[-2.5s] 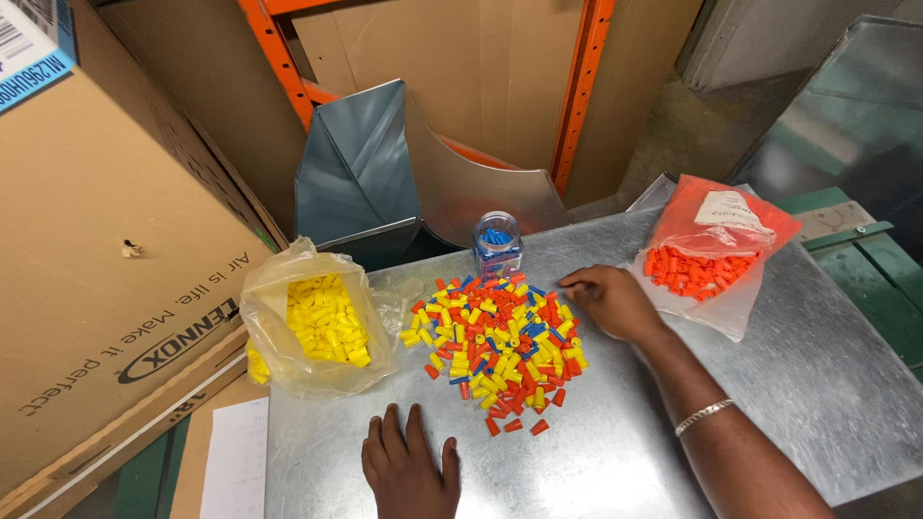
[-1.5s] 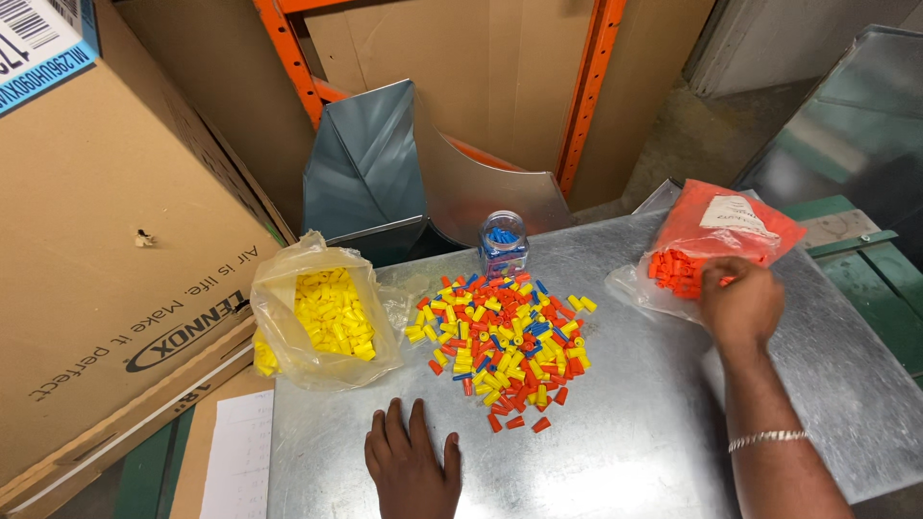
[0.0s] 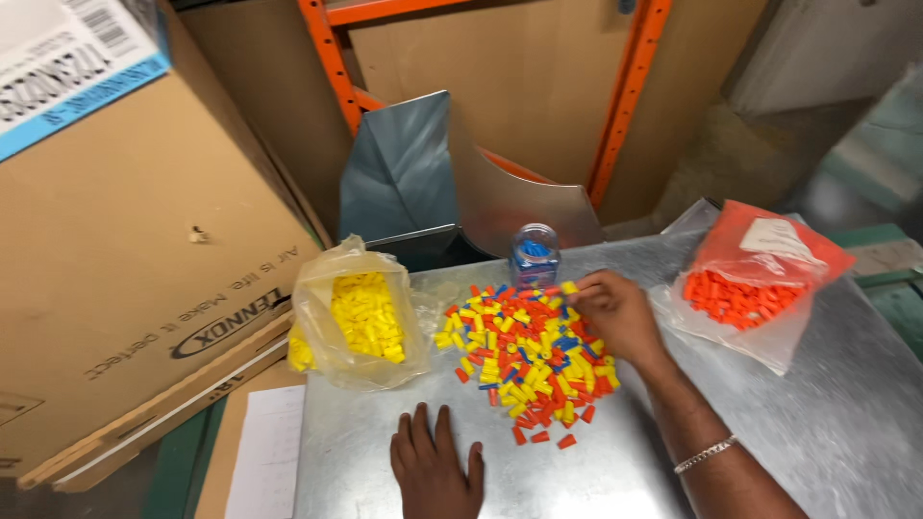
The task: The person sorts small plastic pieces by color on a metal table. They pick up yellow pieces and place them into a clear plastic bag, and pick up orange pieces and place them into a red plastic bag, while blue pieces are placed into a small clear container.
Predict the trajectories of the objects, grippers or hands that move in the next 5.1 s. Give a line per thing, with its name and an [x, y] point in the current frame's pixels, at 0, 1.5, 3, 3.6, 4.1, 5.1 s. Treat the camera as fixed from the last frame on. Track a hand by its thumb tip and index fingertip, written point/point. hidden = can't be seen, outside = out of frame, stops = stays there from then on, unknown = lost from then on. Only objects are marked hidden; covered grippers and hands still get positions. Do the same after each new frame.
right hand: [580, 295]/[578, 288] [451, 360]/[439, 338] [508, 315]/[502, 315] [461, 324]/[455, 320] [440, 352]/[436, 331] [546, 313]/[564, 320]

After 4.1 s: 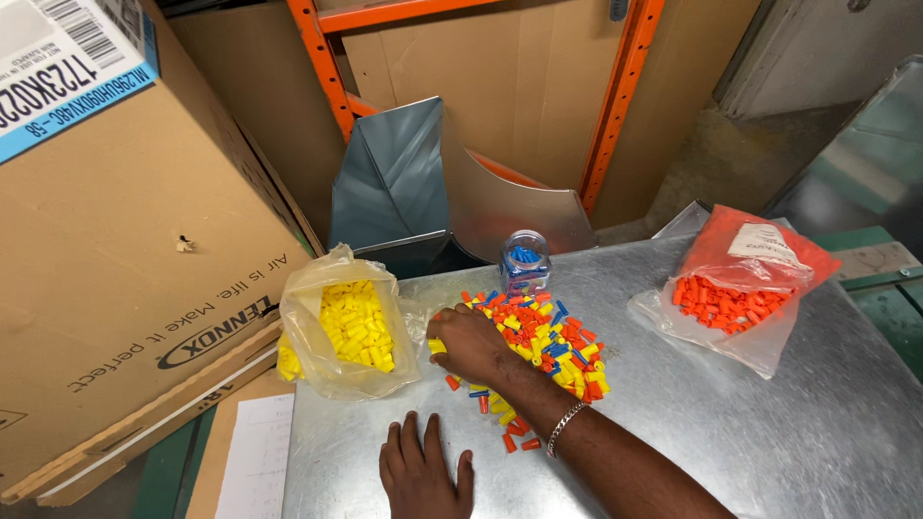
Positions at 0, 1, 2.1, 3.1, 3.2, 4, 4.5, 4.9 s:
right hand: [432, 359]/[428, 338] [537, 319]/[555, 325] [481, 295]/[473, 293] [703, 312]/[704, 308] [752, 307]/[752, 294] [563, 302]/[560, 304] [547, 234]/[539, 225] [548, 298]/[550, 299]

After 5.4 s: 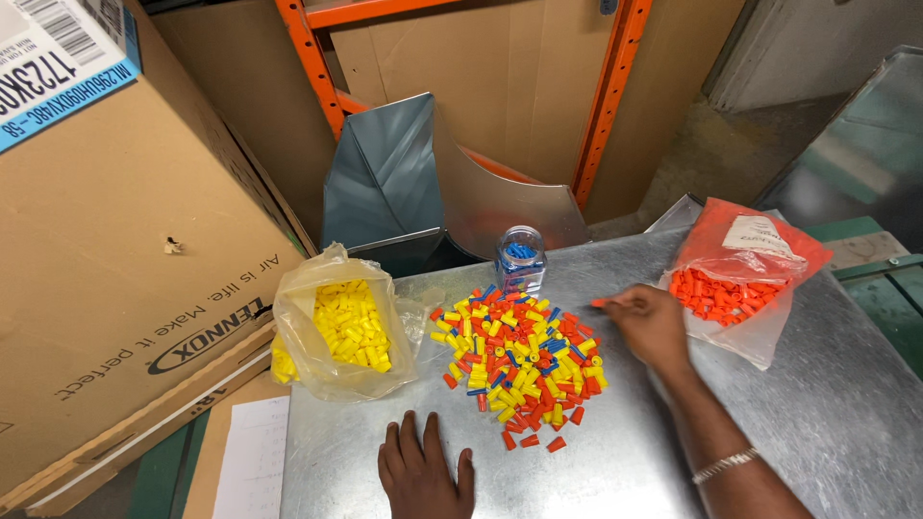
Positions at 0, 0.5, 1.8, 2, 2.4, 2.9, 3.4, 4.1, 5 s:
orange wire connector: [598, 303] [721, 304] hidden hidden hidden hidden hidden hidden hidden
right hand: [605, 301]/[607, 309] [704, 293]/[711, 288] [687, 302]/[694, 286] [602, 316]/[596, 316] [585, 332]/[584, 326] [673, 312]/[661, 311] [660, 305]/[663, 294] [562, 299]/[558, 299] [564, 299]/[556, 296]

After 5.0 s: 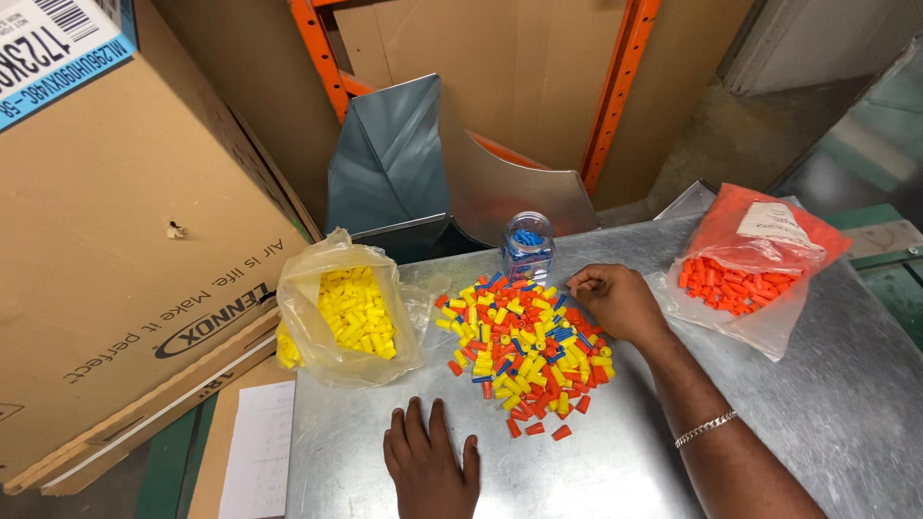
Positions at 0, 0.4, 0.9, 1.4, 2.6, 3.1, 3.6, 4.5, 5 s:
yellow wire connector: [549, 293] [547, 292] [547, 283] [494, 316] hidden hidden hidden hidden hidden
orange wire connector: hidden hidden hidden hidden hidden hidden [596, 311] [601, 308] [669, 303]
right hand: [572, 288]/[564, 285] [557, 291]/[545, 283] [555, 286]/[550, 287] [505, 319]/[497, 313] [527, 299]/[527, 283] [522, 298]/[520, 288] [622, 297]/[615, 299] [609, 306]/[608, 298] [704, 306]/[699, 294]

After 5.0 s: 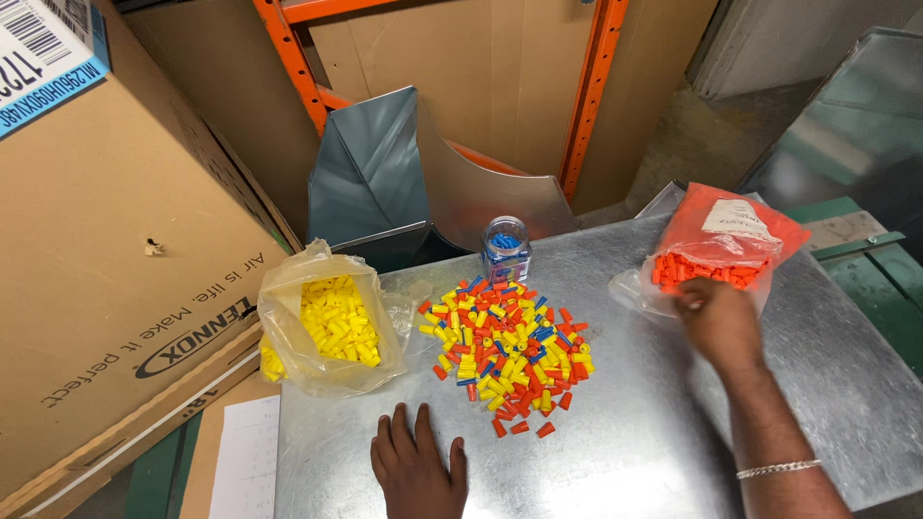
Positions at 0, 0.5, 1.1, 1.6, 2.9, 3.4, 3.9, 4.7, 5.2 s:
orange wire connector: [641, 296] [707, 288] hidden hidden hidden hidden hidden hidden hidden
orange wire connector: [580, 327] [580, 327] [600, 310] [723, 287] hidden hidden hidden hidden hidden
orange wire connector: [565, 314] [565, 314] [565, 314] [565, 314] [661, 311] hidden hidden hidden hidden
orange wire connector: hidden hidden hidden hidden [563, 327] [563, 327] [556, 313] [662, 290] hidden
right hand: [674, 298]/[669, 287] [703, 281]/[711, 283] [611, 316]/[604, 314] [713, 282]/[711, 276] [669, 306]/[664, 307] [735, 269]/[730, 268] [560, 309]/[551, 305] [662, 289]/[658, 285] [644, 291]/[635, 287]

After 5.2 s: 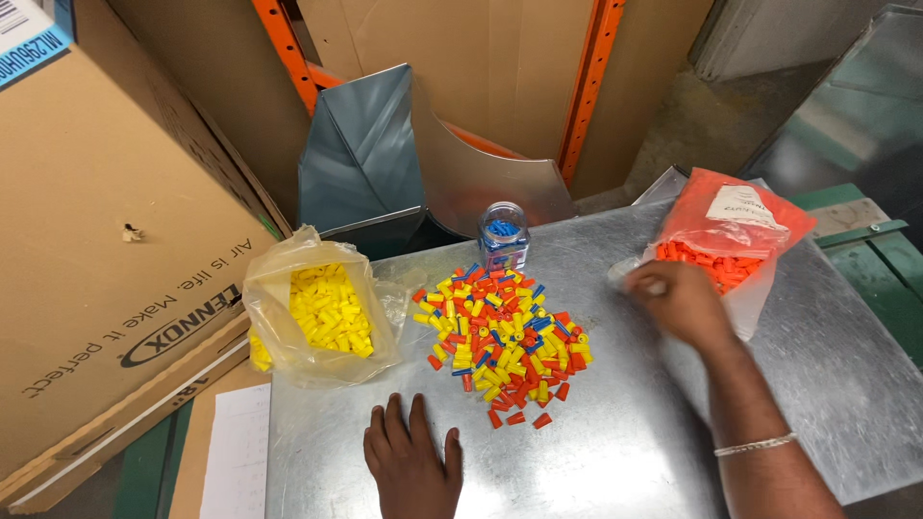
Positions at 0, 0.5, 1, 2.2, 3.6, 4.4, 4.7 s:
blue wire connector: hidden hidden hidden [565, 311] [565, 311] [514, 213] hidden
right hand: [647, 280]/[638, 277] [576, 331]/[573, 335] [660, 283]/[654, 280] [560, 297]/[550, 293] [695, 260]/[695, 246] [523, 217]/[520, 214] [555, 236]/[547, 241]

